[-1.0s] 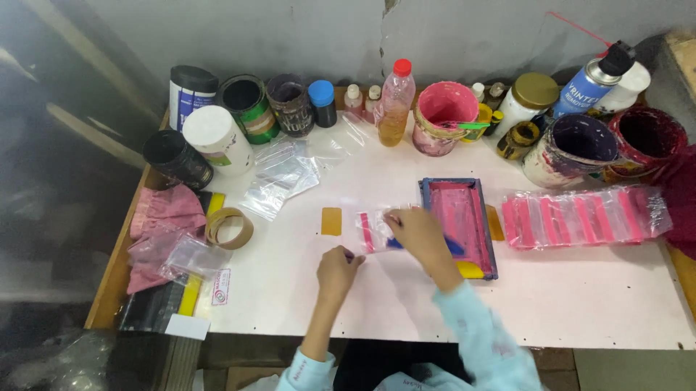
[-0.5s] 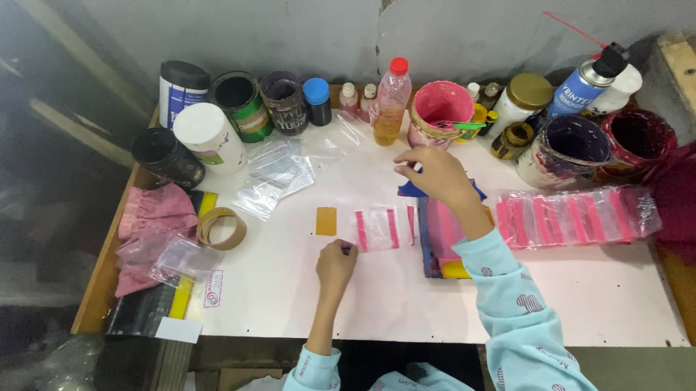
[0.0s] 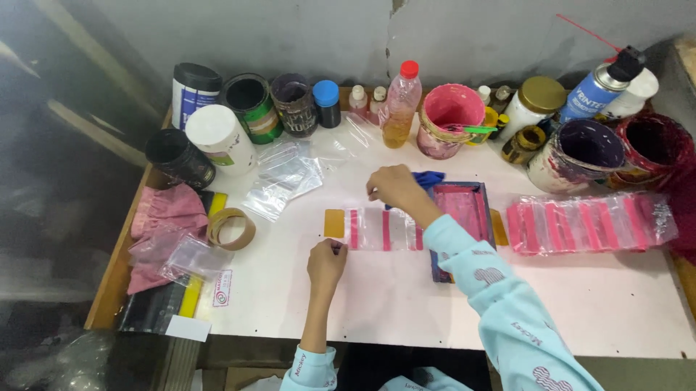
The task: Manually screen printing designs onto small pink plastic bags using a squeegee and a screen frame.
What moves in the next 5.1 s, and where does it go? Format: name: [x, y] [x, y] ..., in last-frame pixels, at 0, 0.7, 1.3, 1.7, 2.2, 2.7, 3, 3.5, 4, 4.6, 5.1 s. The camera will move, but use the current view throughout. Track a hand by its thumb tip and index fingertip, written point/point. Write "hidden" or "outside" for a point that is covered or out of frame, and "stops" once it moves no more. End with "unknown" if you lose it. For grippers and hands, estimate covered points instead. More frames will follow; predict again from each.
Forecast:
blue cloth rag: [426, 180] [409, 178] [398, 214] [400, 220] [446, 227] [449, 239] [400, 259] [450, 237] [446, 237] [459, 232] [458, 237]
left hand: [345, 250]/[342, 251] [340, 252]/[335, 249] [375, 213]/[389, 204] [392, 208]/[388, 204] [390, 207]/[388, 205] [390, 207]/[391, 205] [385, 208]/[389, 206] stops
right hand: [371, 196]/[369, 196] [357, 196]/[363, 187] [399, 219]/[394, 214] [402, 221]/[403, 207] [400, 219]/[397, 212] [403, 238]/[401, 239] [406, 260]/[398, 261] [404, 239]/[398, 241] [403, 239]/[396, 240] [411, 235]/[404, 236] [407, 244]/[408, 239]

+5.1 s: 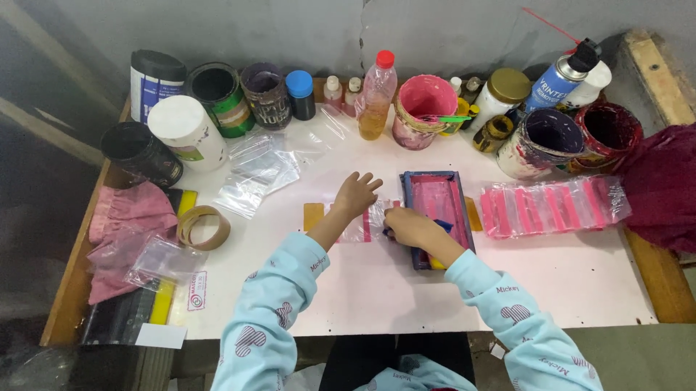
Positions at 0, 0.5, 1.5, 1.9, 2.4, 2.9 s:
blue cloth rag: [439, 226] [444, 235] [425, 190] [419, 186] [420, 178] [419, 166]
left hand: [364, 200]/[373, 200] [363, 201]/[372, 201] [384, 257]/[388, 236] [386, 258]/[388, 237] stops
right hand: [391, 236]/[391, 231] [393, 250]/[389, 248] [391, 220]/[390, 224] [386, 214]/[392, 218] [392, 208]/[394, 212] [396, 188]/[388, 193]

